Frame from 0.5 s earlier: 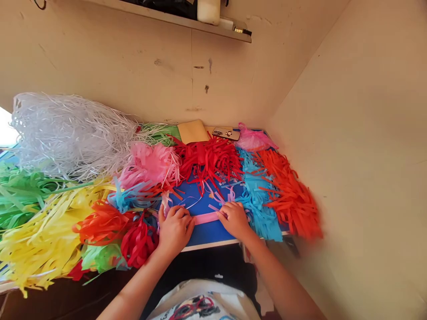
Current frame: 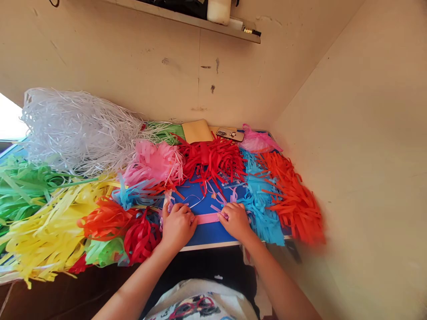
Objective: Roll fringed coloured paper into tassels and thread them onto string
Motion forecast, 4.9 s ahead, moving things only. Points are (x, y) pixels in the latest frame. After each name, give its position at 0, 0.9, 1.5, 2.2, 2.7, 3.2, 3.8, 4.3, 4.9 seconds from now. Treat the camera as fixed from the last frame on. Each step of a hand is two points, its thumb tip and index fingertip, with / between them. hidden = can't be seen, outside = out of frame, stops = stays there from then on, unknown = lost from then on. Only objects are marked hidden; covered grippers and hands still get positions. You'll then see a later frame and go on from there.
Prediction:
pink fringed paper tassel: (207, 218) (207, 219) (205, 219) (202, 218) (205, 221) (205, 221) (215, 255) (201, 265) (190, 246)
left hand: (196, 216)/(193, 221) (192, 221)/(195, 224) (193, 217)/(188, 223) (199, 219)/(203, 221) (193, 224)/(192, 225) (197, 224)/(204, 225) (200, 249)/(210, 248) (198, 242)/(207, 236) (190, 228)/(193, 229)
right hand: (220, 212)/(223, 216) (218, 217)/(217, 220) (220, 212)/(221, 216) (208, 217)/(207, 217) (216, 217)/(218, 219) (213, 218)/(212, 219) (205, 252)/(205, 261) (202, 237)/(207, 231) (211, 195)/(210, 197)

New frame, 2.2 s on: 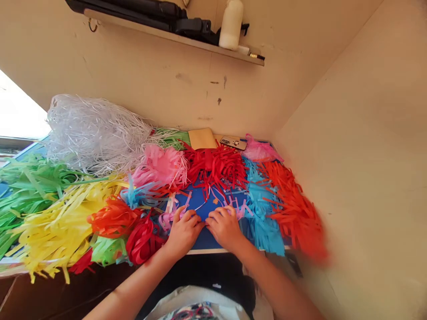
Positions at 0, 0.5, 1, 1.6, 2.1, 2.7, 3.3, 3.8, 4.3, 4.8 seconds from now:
pink fringed paper tassel: (204, 222) (207, 226) (207, 225) (217, 256) (203, 266) (194, 247) (197, 231) stops
left hand: (201, 223)/(205, 225) (195, 228)/(194, 229) (199, 228)/(206, 230) (204, 249)/(213, 249) (201, 244)/(210, 238) (194, 229)/(197, 231) (207, 203)/(208, 203) (208, 205)/(211, 206) (205, 205)/(208, 206) (208, 207)/(208, 209)
right hand: (210, 222)/(209, 222) (218, 222)/(220, 225) (215, 224)/(214, 224) (208, 252)/(207, 262) (205, 239)/(210, 234) (214, 199)/(213, 201) (215, 199)/(212, 197) (212, 206)/(211, 206) (215, 203)/(210, 203) (220, 201)/(215, 202)

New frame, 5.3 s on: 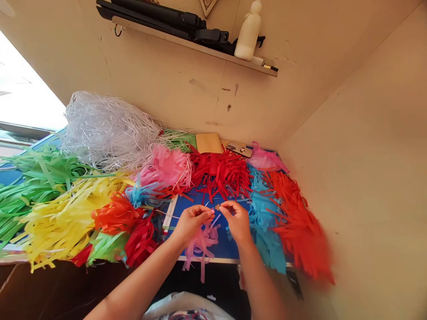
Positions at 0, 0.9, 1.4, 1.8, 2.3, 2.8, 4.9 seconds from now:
pink fringed paper tassel: (202, 242) (176, 249) (184, 251) (181, 254) (180, 250) (181, 248) (168, 250)
white threading string: (169, 215) (192, 214) (184, 219) (183, 221) (186, 218) (183, 218) (179, 232)
left hand: (213, 212)/(211, 212) (185, 220)/(185, 221) (191, 229)/(193, 231) (191, 237)/(192, 229) (188, 236)/(190, 229) (186, 235)/(189, 236) (175, 224)/(177, 221)
right hand: (221, 207)/(220, 206) (199, 192)/(195, 191) (196, 228)/(198, 225) (195, 234)/(195, 229) (194, 233)/(192, 233) (193, 234)/(192, 232) (194, 221)/(191, 226)

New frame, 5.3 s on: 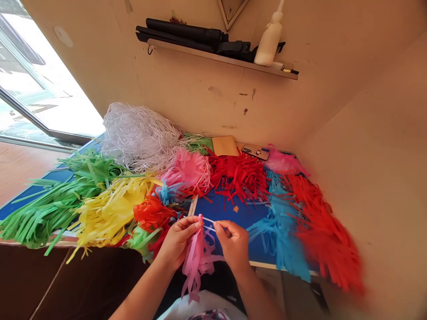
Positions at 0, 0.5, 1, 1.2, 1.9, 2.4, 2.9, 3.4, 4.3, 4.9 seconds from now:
pink fringed paper tassel: (197, 253) (193, 257) (191, 257) (191, 254) (185, 239) stops
yellow fringed paper tassel: hidden hidden hidden hidden (119, 200) (207, 198) (229, 209) (222, 207) (238, 221) (235, 224)
white threading string: (209, 221) (205, 222) (200, 224) (200, 223) (196, 214) hidden hidden hidden (204, 211) (204, 211)
left hand: (202, 224)/(200, 220) (201, 229)/(198, 223) (196, 229)/(193, 224) (194, 226)/(194, 226) (119, 207)/(120, 209) (217, 218)/(223, 214) (232, 234)/(234, 229) (219, 222)/(224, 221) (222, 227)/(227, 230) (223, 231)/(229, 234)
right hand: (216, 223)/(212, 226) (204, 223)/(200, 223) (197, 225)/(195, 230) (220, 212)/(218, 219) (202, 214)/(203, 218) (231, 212)/(223, 205) (246, 219)/(254, 211) (237, 205)/(225, 202) (246, 239)/(236, 231) (248, 245)/(237, 229)

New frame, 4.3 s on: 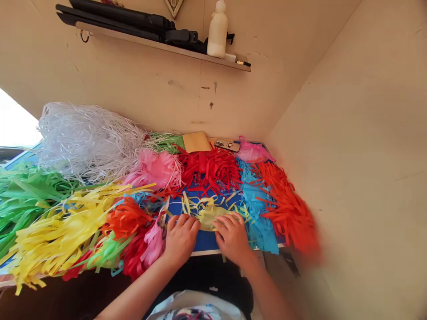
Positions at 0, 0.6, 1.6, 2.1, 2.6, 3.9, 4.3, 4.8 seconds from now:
yellow fringed paper tassel: (210, 216) (207, 219) (205, 222) (205, 221) (208, 221) (204, 218) (202, 216) (202, 222)
left hand: (194, 225)/(199, 228) (196, 229)/(203, 230) (201, 228)/(201, 229) (193, 218)/(191, 223) (196, 220)/(199, 219) (193, 216)/(189, 223) (194, 221)/(197, 222) (190, 223)/(193, 226)
right hand: (219, 231)/(209, 226) (220, 237)/(208, 224) (211, 224)/(210, 230) (215, 216)/(216, 220) (217, 214)/(217, 207) (212, 210)/(217, 216) (210, 217)/(209, 218) (209, 220)/(209, 222)

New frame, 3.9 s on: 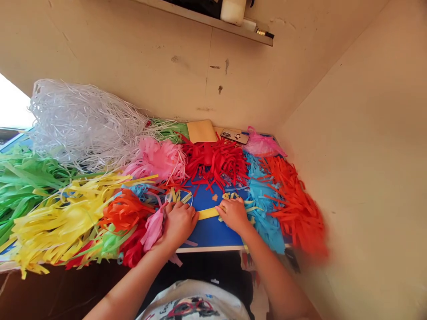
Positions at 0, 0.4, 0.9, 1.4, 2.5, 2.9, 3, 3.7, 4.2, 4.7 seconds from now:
yellow fringed paper tassel: (208, 213) (207, 211) (206, 217) (206, 216) (203, 215) (203, 214) (203, 213) (215, 255) (201, 269) (192, 257)
left hand: (197, 211)/(193, 218) (198, 217)/(201, 217) (194, 218)/(197, 221) (195, 214)/(193, 220) (188, 220)/(195, 219) (192, 213)/(191, 217) (192, 213)/(192, 214) (199, 235)/(208, 233) (201, 237)/(204, 240) (198, 234)/(199, 234)
right hand: (217, 205)/(222, 211) (214, 213)/(214, 213) (213, 216)/(214, 217) (216, 211)/(220, 214) (213, 214)/(214, 215) (214, 208)/(216, 212) (213, 208)/(214, 210) (209, 230)/(206, 237) (208, 238)/(209, 237) (216, 204)/(214, 204)

